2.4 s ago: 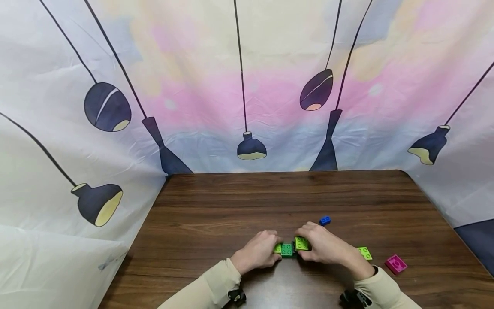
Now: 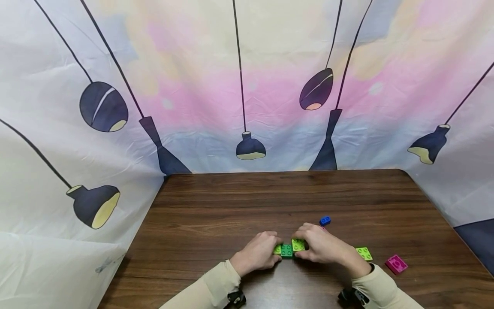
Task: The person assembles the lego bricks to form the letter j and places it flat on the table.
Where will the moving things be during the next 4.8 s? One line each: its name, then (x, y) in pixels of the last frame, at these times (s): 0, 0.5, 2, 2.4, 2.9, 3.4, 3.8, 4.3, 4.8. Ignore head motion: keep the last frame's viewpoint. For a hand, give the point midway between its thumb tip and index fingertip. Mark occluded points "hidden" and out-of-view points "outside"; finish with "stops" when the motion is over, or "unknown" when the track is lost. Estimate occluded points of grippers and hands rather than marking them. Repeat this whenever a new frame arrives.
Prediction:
right hand: (287, 249) (287, 249) (287, 249) (287, 249) (287, 248) (292, 241) (303, 231) (312, 231) (322, 232)

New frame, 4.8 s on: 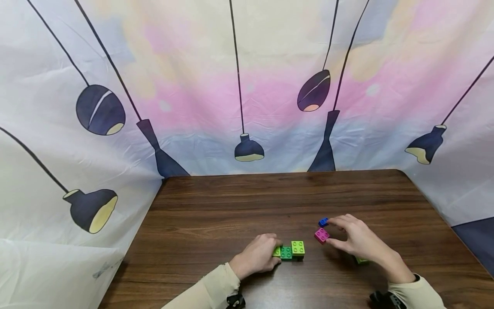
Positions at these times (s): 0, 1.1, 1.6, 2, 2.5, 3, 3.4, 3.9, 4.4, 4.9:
lime green square lego brick: (362, 259) (362, 259) (362, 259) (362, 259) (362, 255) (363, 255) (364, 257) (352, 245) (339, 235) (327, 230)
right hand: (321, 233) (338, 239) (344, 247) (346, 254) (350, 258) (350, 259) (351, 262) (340, 248) (326, 238) (315, 233)

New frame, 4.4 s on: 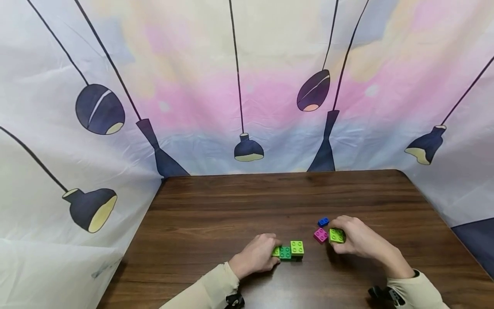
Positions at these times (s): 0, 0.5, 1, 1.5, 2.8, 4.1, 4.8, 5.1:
lime green square lego brick: (337, 235) (325, 230) (319, 230) (311, 232) (304, 237) (300, 244) stops
right hand: (325, 238) (314, 233) (308, 232) (300, 234) (292, 240) (288, 248) stops

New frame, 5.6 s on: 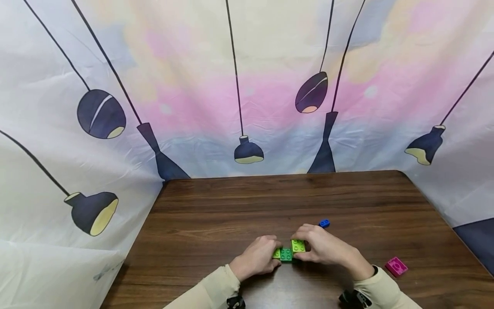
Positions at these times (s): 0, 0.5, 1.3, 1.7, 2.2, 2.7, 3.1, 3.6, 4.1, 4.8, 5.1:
right hand: (286, 250) (285, 250) (285, 250) (284, 249) (285, 250) (285, 250) (285, 250) (285, 250) (284, 249) (302, 223) (307, 221)

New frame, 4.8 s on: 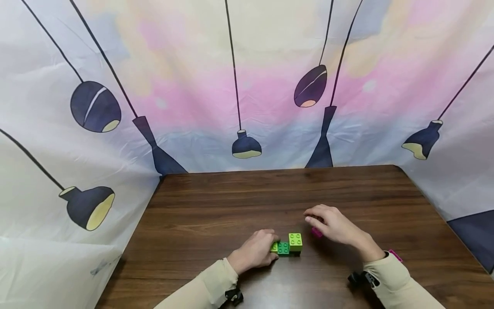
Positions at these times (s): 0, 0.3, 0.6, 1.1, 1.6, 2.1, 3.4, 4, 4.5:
right hand: (299, 218) (305, 216) (306, 220) (310, 225) (310, 228) (309, 231) (309, 237) stops

